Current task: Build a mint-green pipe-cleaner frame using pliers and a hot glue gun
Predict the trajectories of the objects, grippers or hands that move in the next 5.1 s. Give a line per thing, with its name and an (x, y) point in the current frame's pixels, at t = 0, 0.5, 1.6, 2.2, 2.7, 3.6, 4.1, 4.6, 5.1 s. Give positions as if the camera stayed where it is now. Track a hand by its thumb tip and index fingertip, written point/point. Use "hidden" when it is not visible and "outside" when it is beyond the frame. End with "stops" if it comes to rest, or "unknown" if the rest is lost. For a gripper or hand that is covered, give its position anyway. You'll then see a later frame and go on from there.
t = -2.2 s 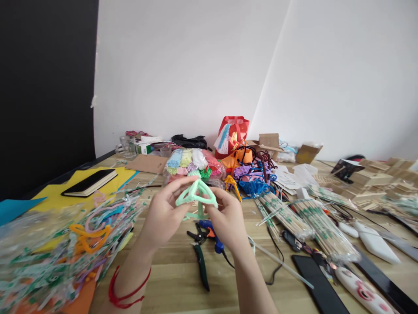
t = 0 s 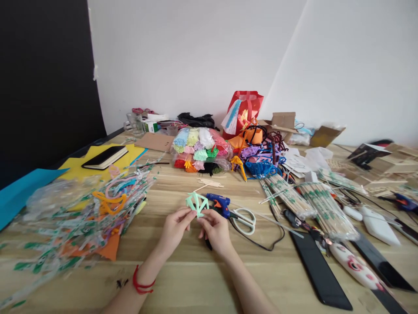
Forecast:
mint-green pipe-cleaner frame: (197, 204) (192, 204) (199, 211) (203, 204) (206, 205) (196, 227) (195, 234) stops
left hand: (197, 212)/(197, 219) (188, 206)/(187, 210) (193, 211)/(193, 214) (201, 221)/(201, 218) (189, 217)/(198, 212) (189, 220)/(202, 210) (188, 221)/(199, 220) (186, 221)/(199, 218) (186, 222)/(198, 223)
right hand: (197, 218)/(199, 215) (202, 215)/(199, 215) (196, 222)/(196, 217) (209, 208)/(207, 221) (201, 216)/(205, 212) (205, 223)/(195, 218) (201, 229)/(197, 226) (199, 232)/(196, 224) (202, 229)/(198, 230)

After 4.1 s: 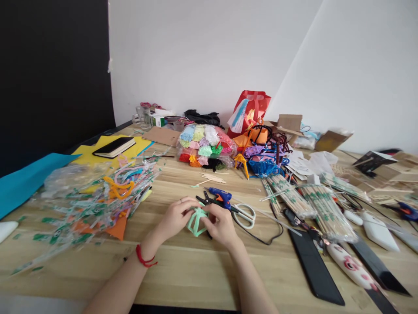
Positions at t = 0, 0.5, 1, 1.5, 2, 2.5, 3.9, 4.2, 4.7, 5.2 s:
mint-green pipe-cleaner frame: (197, 222) (197, 219) (197, 220) (202, 213) (193, 194) (190, 190) (197, 207) (197, 205) (197, 206) (190, 199)
blue hot glue gun: (221, 196) (221, 196) (221, 196) (221, 196) (221, 196) (221, 196) (221, 196) (221, 196) (221, 196) (229, 192)
left hand: (191, 210)/(201, 209) (189, 209)/(202, 208) (189, 210)/(200, 211) (198, 219)/(202, 213) (193, 203)/(193, 201) (190, 197)/(190, 196) (199, 203)/(198, 209) (199, 203)/(199, 208) (200, 206)/(200, 208) (192, 198)/(189, 200)
right hand: (203, 217)/(200, 214) (202, 220)/(199, 212) (204, 217)/(200, 218) (211, 212)/(203, 211) (211, 257)/(195, 256) (253, 216)/(235, 219) (204, 208)/(199, 206) (201, 208)/(198, 207) (202, 209)/(198, 206) (225, 201)/(221, 201)

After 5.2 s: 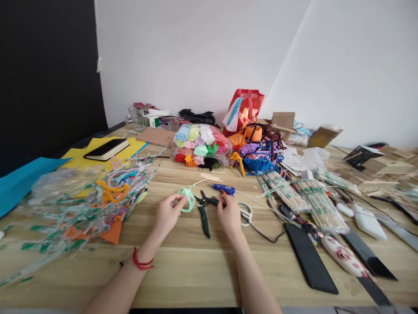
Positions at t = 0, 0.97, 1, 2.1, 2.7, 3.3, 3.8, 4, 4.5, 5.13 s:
mint-green pipe-cleaner frame: (187, 200) (185, 204) (184, 206) (181, 193) (183, 193) (183, 194) (185, 196) stops
blue hot glue gun: (225, 190) (245, 198) stops
white-handled scissors: (244, 213) (234, 211) (234, 211) (237, 198) (203, 218) (197, 219) (198, 219) (200, 219) stops
left hand: (188, 198)/(186, 200) (185, 197)/(180, 194) (185, 197)/(180, 192) (174, 190)/(173, 184) (173, 189)/(174, 184) (174, 189)/(175, 185) (177, 191)/(179, 186) stops
right hand: (222, 200)/(218, 199) (234, 211)/(236, 207) (234, 211)/(237, 207) (242, 204)/(243, 198) (199, 223)/(204, 217) (195, 222)/(202, 222) (194, 224)/(203, 222) (193, 224)/(203, 222) (192, 222)/(201, 223) (191, 221)/(201, 225)

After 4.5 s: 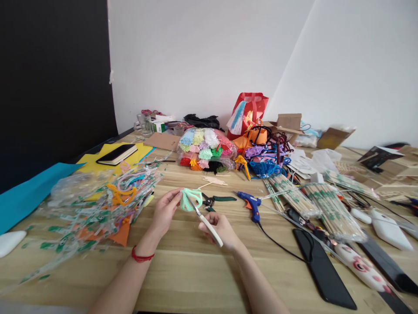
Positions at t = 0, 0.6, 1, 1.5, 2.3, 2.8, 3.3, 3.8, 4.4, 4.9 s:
mint-green pipe-cleaner frame: (191, 200) (191, 200) (194, 203) (196, 204) (195, 205) (196, 207) (194, 205) (193, 201) (198, 199) (205, 206)
white-handled scissors: (205, 222) (205, 224) (206, 223) (206, 222) (204, 222) (205, 225) (204, 223) (222, 203) (225, 204) (227, 207)
left hand: (184, 195)/(184, 190) (184, 196)/(184, 191) (186, 197)/(187, 192) (188, 198)/(189, 195) (190, 201)/(190, 195) (191, 203)/(191, 198) (188, 200)/(188, 194) (187, 197)/(184, 194) (190, 199)/(189, 197) (196, 205)/(196, 203)
right hand: (197, 225)/(206, 227) (196, 224)/(206, 229) (196, 223)/(202, 235) (200, 222)/(201, 234) (198, 226)/(200, 236) (197, 228)/(205, 237) (206, 224)/(200, 237) (221, 208)/(224, 210) (229, 210)/(229, 202) (203, 217)/(200, 212)

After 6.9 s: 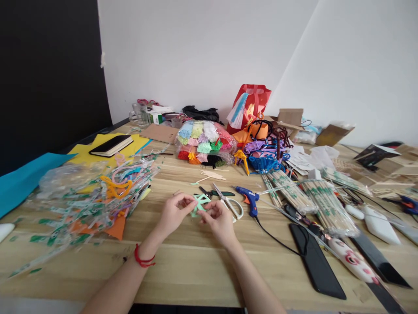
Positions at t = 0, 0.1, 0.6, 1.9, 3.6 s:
mint-green pipe-cleaner frame: (201, 204) (200, 203) (199, 200) (193, 211) (189, 202)
blue hot glue gun: (249, 196) (249, 196) (247, 195) (224, 198) (219, 197)
left hand: (197, 203)/(195, 204) (196, 202)/(195, 202) (191, 198)/(191, 198) (194, 198)/(193, 200) (188, 192)/(186, 192)
right hand: (198, 211)/(206, 210) (200, 210)/(206, 209) (253, 196)/(256, 204) (219, 201)/(217, 207) (212, 202)/(214, 204)

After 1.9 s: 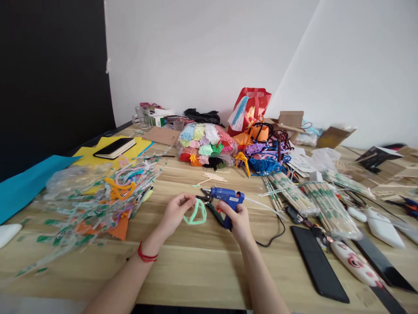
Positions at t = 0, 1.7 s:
mint-green pipe-cleaner frame: (195, 212) (191, 203)
left hand: (196, 199)/(195, 201) (190, 194)/(188, 194)

